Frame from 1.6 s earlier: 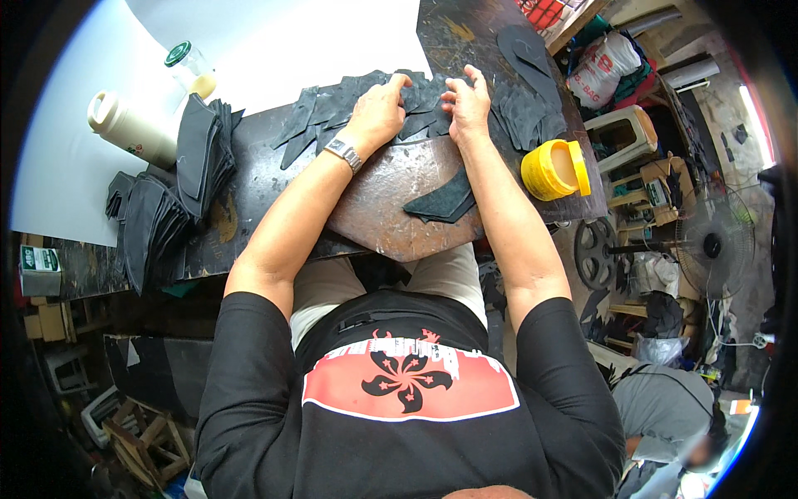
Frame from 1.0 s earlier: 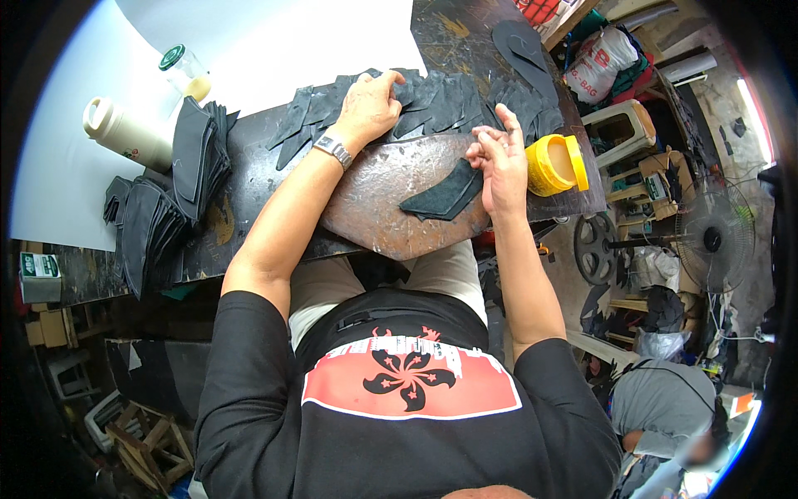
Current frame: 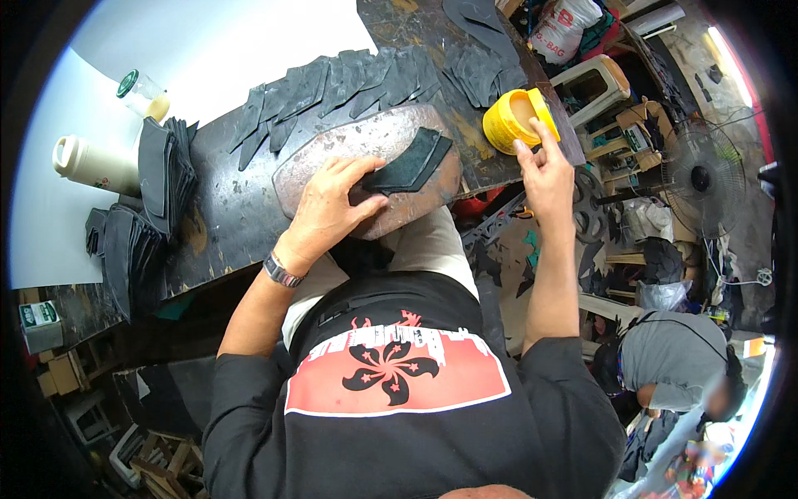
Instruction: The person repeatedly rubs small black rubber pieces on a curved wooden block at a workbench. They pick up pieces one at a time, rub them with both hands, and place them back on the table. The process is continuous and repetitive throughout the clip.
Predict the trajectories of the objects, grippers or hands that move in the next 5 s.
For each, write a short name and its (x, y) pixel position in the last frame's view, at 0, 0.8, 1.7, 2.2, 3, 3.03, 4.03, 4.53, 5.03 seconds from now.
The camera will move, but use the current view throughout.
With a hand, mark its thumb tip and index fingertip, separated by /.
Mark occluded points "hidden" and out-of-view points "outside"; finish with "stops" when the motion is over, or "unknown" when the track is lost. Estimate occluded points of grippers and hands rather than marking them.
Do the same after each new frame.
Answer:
left hand: (380, 200)/(380, 163) (389, 198)/(388, 176) (386, 190)/(389, 173) (387, 190)/(388, 174) (378, 196)/(380, 185) (378, 196)/(380, 185) (348, 168)/(369, 154) (372, 139)/(398, 145) (381, 149)/(397, 152)
right hand: (515, 145)/(530, 125) (489, 181)/(487, 157) (445, 141)/(445, 104) (414, 177)/(424, 137) (405, 198)/(400, 156) (404, 203)/(398, 161) (377, 220)/(389, 161) (365, 230)/(365, 179) (406, 218)/(408, 173)

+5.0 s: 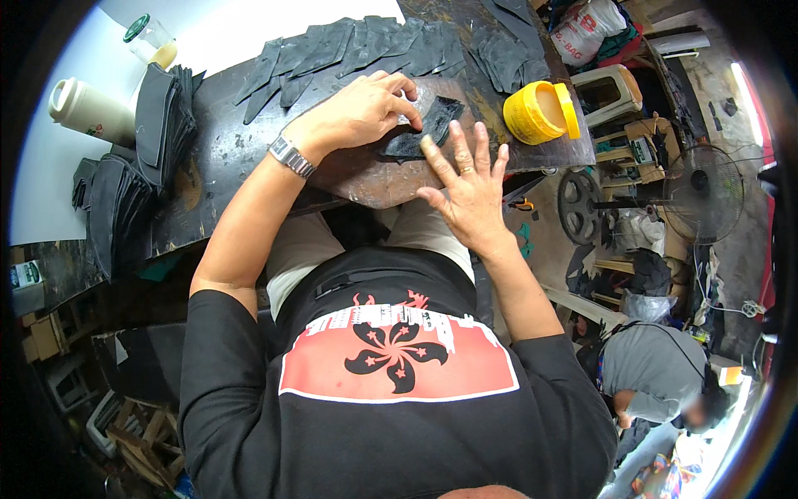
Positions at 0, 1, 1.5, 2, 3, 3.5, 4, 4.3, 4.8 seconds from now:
black angled rubber piece: (426, 132) (430, 129) (446, 116) (294, 52) (263, 66) stops
left hand: (397, 118)/(413, 124) (429, 120)/(434, 91) (435, 117)/(451, 98) (287, 42)/(299, 14) (388, 159)/(396, 123) (398, 166)/(404, 146) (401, 165)/(406, 142) stops
right hand: (415, 193)/(422, 146) (440, 165)/(440, 133) (496, 116)/(505, 80) (456, 136)/(479, 89) (456, 127)/(484, 88) (461, 121)/(489, 78) (524, 126)/(543, 109) (530, 126)/(549, 114) (515, 147)/(517, 136)

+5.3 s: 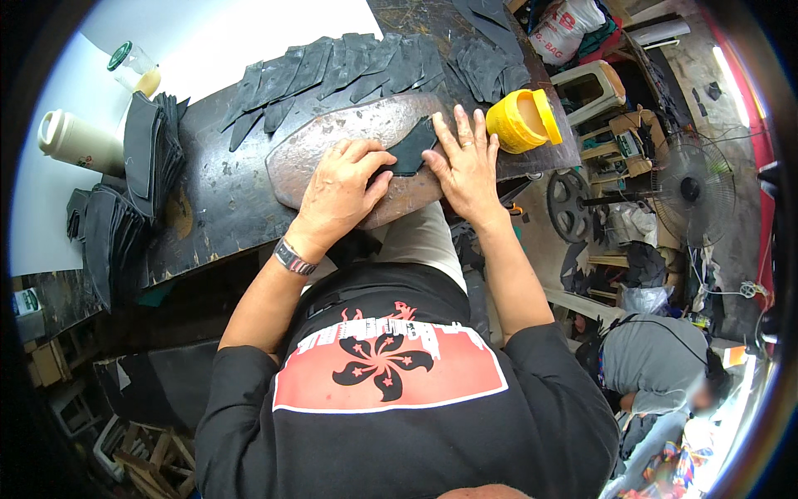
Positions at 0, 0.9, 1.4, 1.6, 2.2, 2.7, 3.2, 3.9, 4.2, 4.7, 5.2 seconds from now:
black angled rubber piece: (410, 150) (405, 152) (408, 152) (406, 152) (405, 151) (406, 152) (408, 156) (412, 156) (416, 152) (411, 151) (428, 144)
left hand: (385, 177)/(389, 162) (381, 179)/(380, 167) (381, 180)/(379, 170) (377, 178)/(377, 162) (360, 133)/(390, 131) (368, 139)/(389, 140) (391, 152)/(388, 133) (393, 154)/(398, 147) (402, 154)/(396, 142) (410, 143)/(408, 110) (414, 142)/(423, 128)
right hand: (421, 157)/(434, 121) (406, 182)/(403, 139) (391, 199)/(395, 149) (394, 188)/(404, 139) (373, 207)/(371, 161) (368, 220)/(361, 180) (401, 217)/(389, 187) (409, 229)/(402, 189) (430, 163)/(436, 133) (421, 153)/(431, 114) (478, 149)/(474, 101)

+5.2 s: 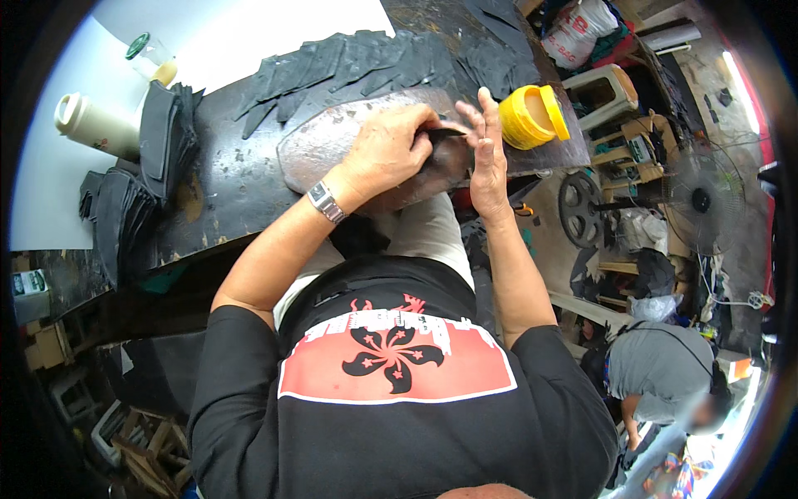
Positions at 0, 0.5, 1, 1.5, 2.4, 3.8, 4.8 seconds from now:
black angled rubber piece: (436, 137) (262, 64) (267, 73) (261, 81) (253, 89) (249, 95) (272, 73)
left hand: (422, 135)/(431, 121) (252, 61)/(251, 41) (252, 54)/(252, 23) (257, 65)/(257, 51) (246, 61)/(244, 55) (249, 99)/(240, 71) (262, 56)/(262, 45)
right hand: (484, 140)/(481, 95) (458, 157)/(459, 105) (453, 157)/(458, 106) (445, 152)/(463, 106) (435, 149)/(462, 106) (424, 148)/(460, 105) (433, 147)/(461, 108)

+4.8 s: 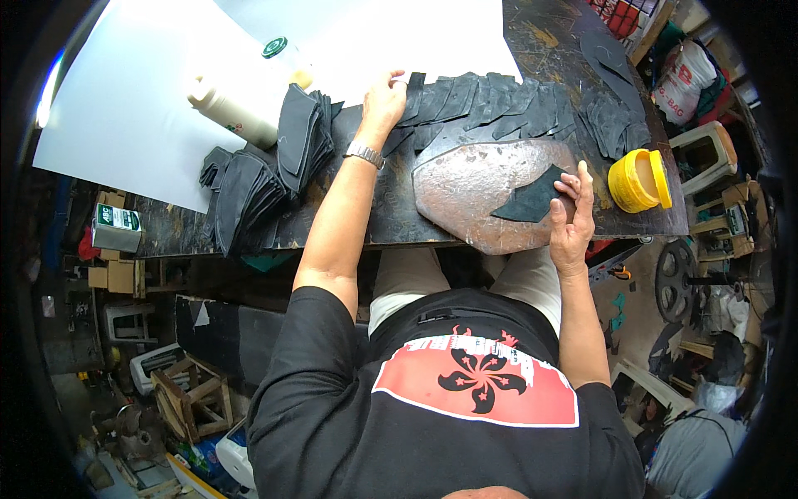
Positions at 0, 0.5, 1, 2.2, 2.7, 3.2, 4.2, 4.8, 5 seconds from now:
black angled rubber piece: (531, 200) (531, 200) (536, 198) (520, 206) (516, 206) (504, 206) (519, 206) (519, 200) (521, 200)
left hand: (398, 81)/(397, 70) (430, 93)/(420, 76) (517, 228)/(523, 198) (507, 198)/(513, 178) (489, 201)/(507, 180) (479, 201)/(494, 175) (483, 224)/(488, 213) (478, 219)/(485, 208) (482, 217)/(490, 206)
right hand: (550, 199)/(579, 164) (553, 200)/(582, 165) (564, 198)/(599, 156) (531, 218)/(525, 175) (529, 219)/(522, 175) (521, 197)/(505, 166) (540, 202)/(549, 167) (623, 191)/(641, 176) (627, 188)/(646, 180)

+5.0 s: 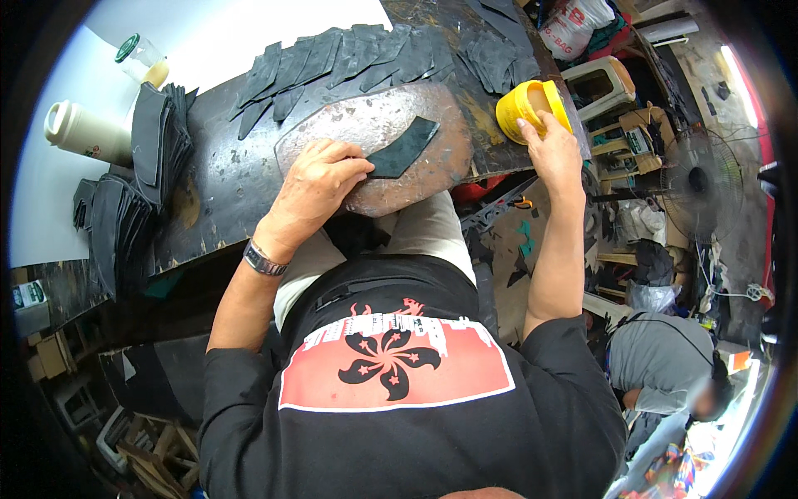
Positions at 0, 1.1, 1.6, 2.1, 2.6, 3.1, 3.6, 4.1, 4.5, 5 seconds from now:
black angled rubber piece: (401, 151) (402, 148) (401, 149) (397, 150) (395, 151) (402, 147) (401, 148) (408, 142) (411, 137) (402, 113)
left hand: (361, 178)/(367, 165) (367, 171)/(371, 158) (365, 172)/(368, 163) (363, 173)/(364, 165) (354, 171)/(361, 132) (348, 153)/(365, 148) (354, 156)/(365, 152) (389, 152)/(371, 147) (395, 140)/(388, 118) (385, 120)/(387, 109)
right hand: (519, 120)/(540, 111) (408, 174)/(421, 127) (418, 148)/(422, 108) (396, 186)/(398, 139) (365, 215)/(374, 152) (349, 222)/(349, 168) (390, 208)/(396, 154) (416, 156)/(437, 119) (406, 153)/(422, 109) (450, 142)/(483, 93)

